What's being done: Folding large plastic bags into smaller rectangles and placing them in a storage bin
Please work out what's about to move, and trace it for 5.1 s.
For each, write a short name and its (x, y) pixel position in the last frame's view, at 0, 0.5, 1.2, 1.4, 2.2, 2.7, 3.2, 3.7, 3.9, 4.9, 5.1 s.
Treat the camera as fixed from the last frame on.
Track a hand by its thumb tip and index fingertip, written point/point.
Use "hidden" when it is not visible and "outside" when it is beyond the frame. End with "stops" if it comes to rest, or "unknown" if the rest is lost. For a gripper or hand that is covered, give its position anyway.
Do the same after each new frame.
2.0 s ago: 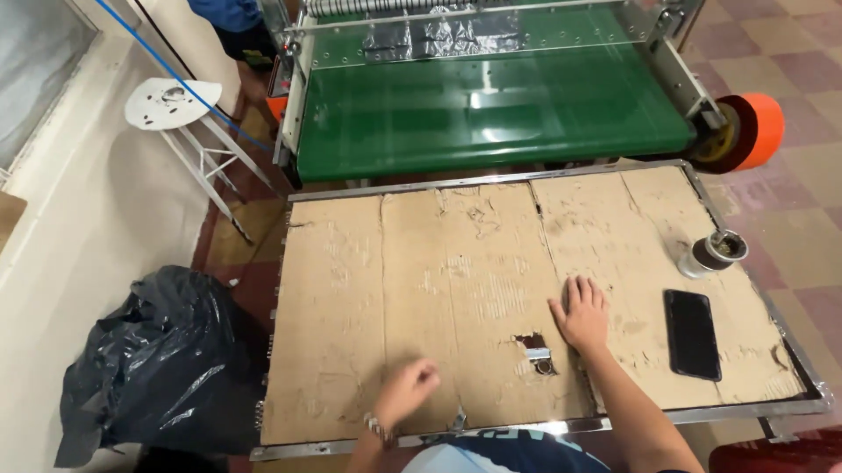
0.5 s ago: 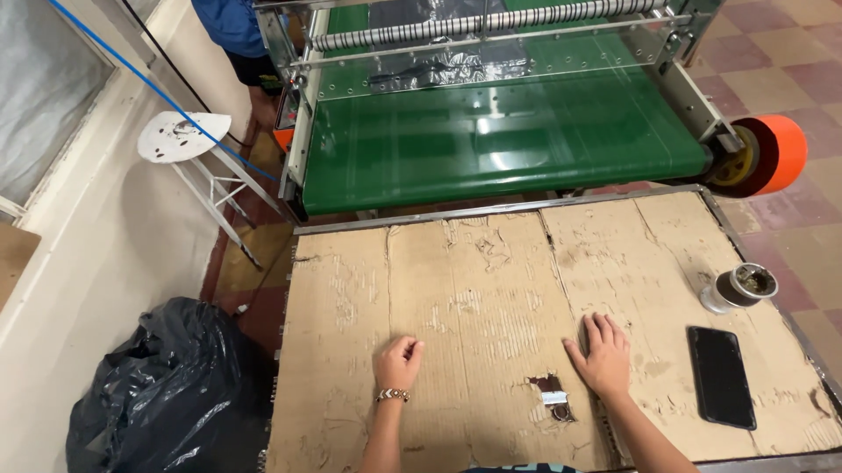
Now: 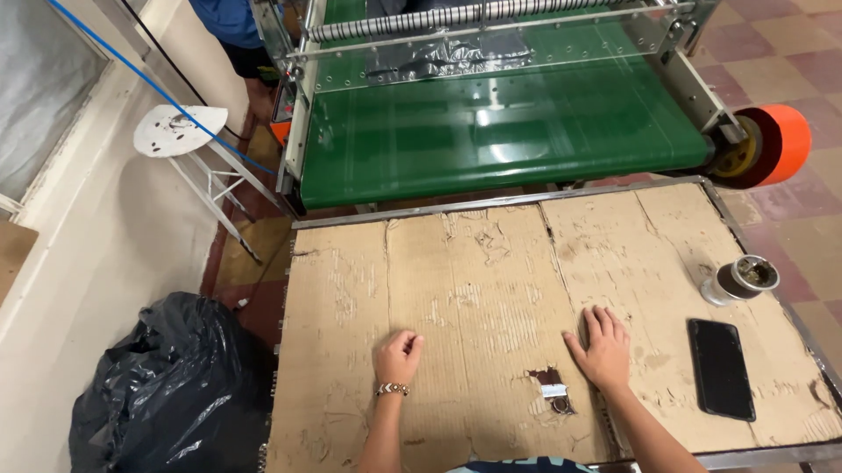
black plastic bag: (447, 47) (447, 47) (447, 47) (447, 47) (447, 47) (463, 116) (486, 202) (548, 259) (497, 273) (448, 299) (456, 298)
left hand: (420, 337)/(416, 343) (418, 339)/(416, 341) (418, 340)/(416, 343) (417, 337)/(415, 341) (433, 221)/(450, 228) (407, 210)/(431, 210) (406, 290)/(395, 294) (338, 317)/(307, 310) (378, 203)/(357, 177) (377, 427)/(366, 415) (481, 433)/(470, 391)
right hand: (564, 333)/(586, 308) (563, 335)/(584, 310) (564, 337)/(585, 312) (563, 336)/(584, 312) (578, 332)/(591, 338) (584, 330)/(592, 339) (597, 299)/(632, 271) (684, 449)/(667, 427) (609, 261)/(604, 249) (599, 407)/(608, 373) (487, 435)/(482, 389)

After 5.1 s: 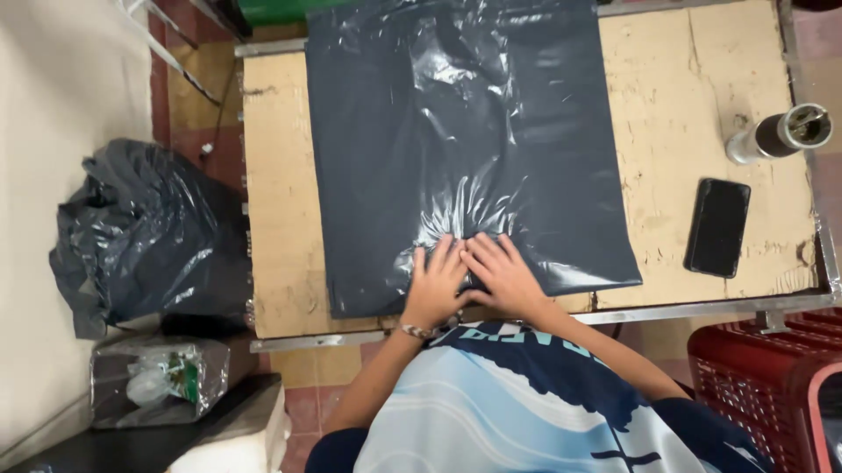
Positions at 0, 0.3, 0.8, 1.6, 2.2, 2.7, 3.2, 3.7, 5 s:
black plastic bag: (471, 158) (482, 137) (489, 125) (483, 105) (511, 160) (513, 158) (542, 115) (510, 182) (492, 184)
left hand: (471, 285)/(462, 246) (423, 216)/(406, 181) (443, 141)/(444, 105) (427, 118)/(423, 91) (324, 119)/(315, 109) (394, 124)/(380, 92) (319, 85)/(318, 85) (342, 256)/(346, 264) (408, 195)/(376, 158)
right hand: (476, 284)/(475, 243) (509, 203)/(526, 166) (465, 127)/(463, 93) (564, 17)/(577, 1) (600, 117)/(605, 107) (550, 96)/(559, 62) (640, 40)/(642, 35) (631, 214)/(629, 219) (533, 161)/(556, 121)

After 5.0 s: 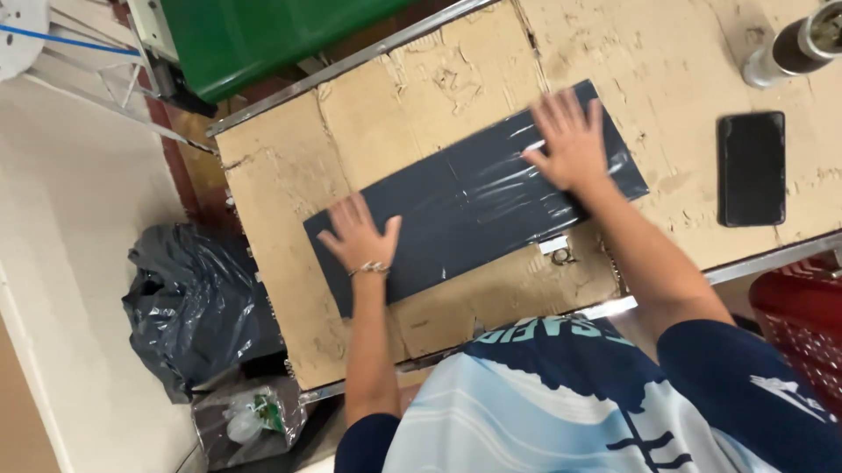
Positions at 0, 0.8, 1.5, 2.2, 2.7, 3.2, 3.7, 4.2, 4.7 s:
black plastic bag: (474, 200) (503, 231) (520, 189) outside outside outside outside hidden hidden
left hand: (401, 223)/(360, 197) (458, 226)/(469, 228) (478, 179)/(454, 162) outside outside outside (602, 354)/(583, 316) (462, 315)/(439, 289) (424, 240)/(422, 239)
right hand: (517, 156)/(530, 107) (511, 292)/(509, 291) (556, 269)/(561, 261) outside outside outside (712, 297)/(724, 253) (570, 201)/(591, 165) (553, 194)/(581, 166)

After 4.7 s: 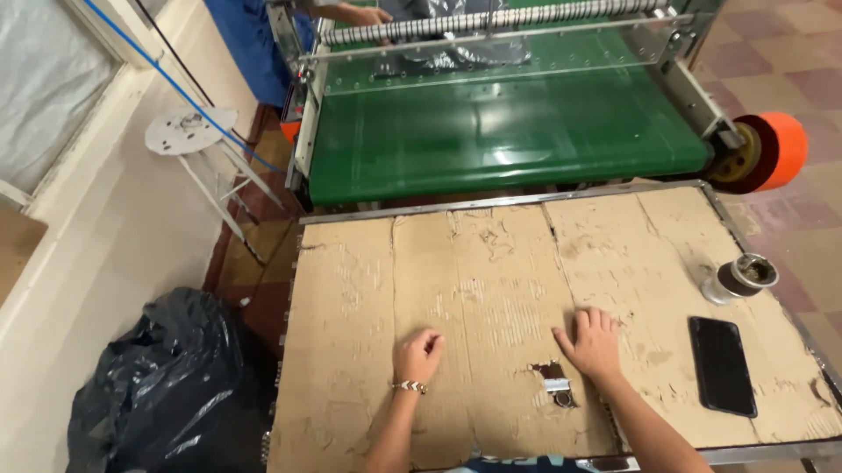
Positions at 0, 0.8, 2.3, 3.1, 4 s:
left hand: (440, 336)/(438, 336) (438, 333)/(435, 336) (439, 334)/(436, 337) (448, 336)/(430, 320) (459, 339)/(442, 312)
right hand: (553, 325)/(576, 313) (551, 324)/(570, 307) (550, 327)/(569, 310) (540, 335)/(558, 298) (543, 336)/(560, 296)

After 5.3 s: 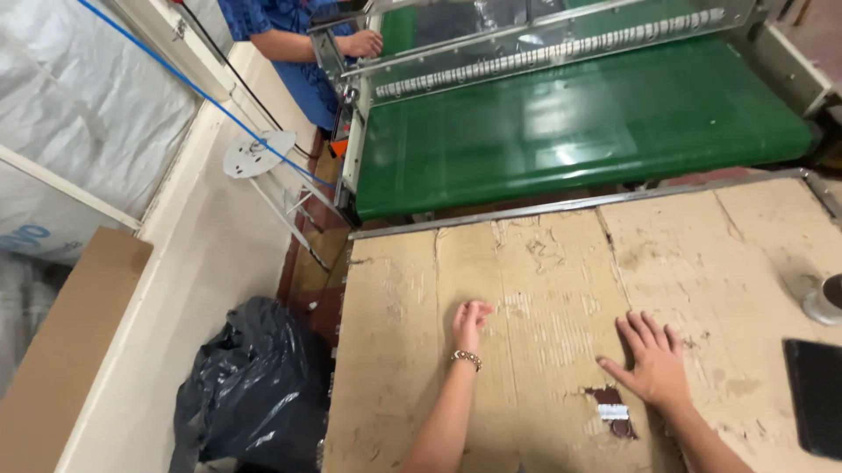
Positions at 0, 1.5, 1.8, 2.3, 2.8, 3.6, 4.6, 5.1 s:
black plastic bag: (489, 29) (515, 239) (524, 286) (523, 298) (526, 327) (529, 309) (515, 297) (524, 298)
left hand: (474, 301)/(480, 304) (473, 375)/(470, 378) (472, 468)/(474, 471) (490, 359)/(489, 347) outside/(516, 459) outside (427, 415)/(403, 422) (400, 408)/(406, 399)
right hand: (599, 362)/(619, 318) (694, 291)/(659, 294) (688, 363)/(674, 368) (667, 407)/(683, 351) (672, 377)/(647, 378) (666, 414)/(669, 412) (659, 417)/(656, 436) (681, 384)/(679, 380)

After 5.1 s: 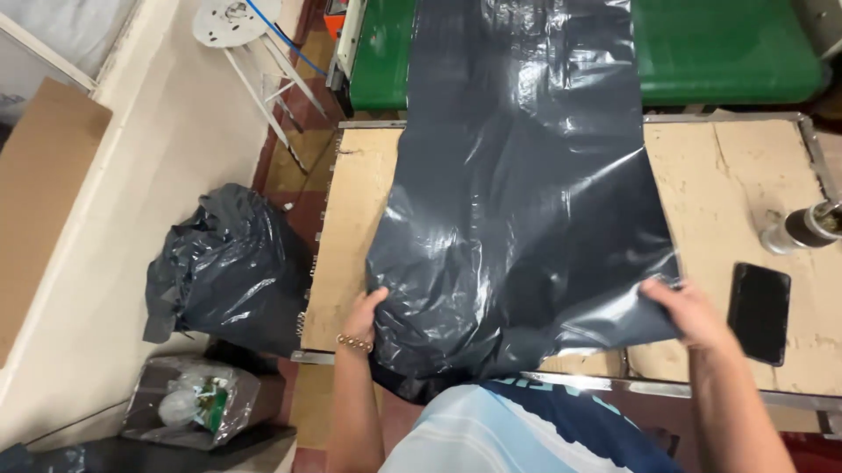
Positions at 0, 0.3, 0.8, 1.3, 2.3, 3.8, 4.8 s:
black plastic bag: (520, 197) (521, 233) (530, 136) (518, 156) (511, 222) (512, 239) (520, 250)
left hand: (384, 289)/(389, 284) (297, 336)/(295, 311) (368, 137)/(364, 133) (385, 229)/(380, 234) (482, 267)/(476, 236) (375, 166)/(405, 176) (413, 174)/(416, 167)

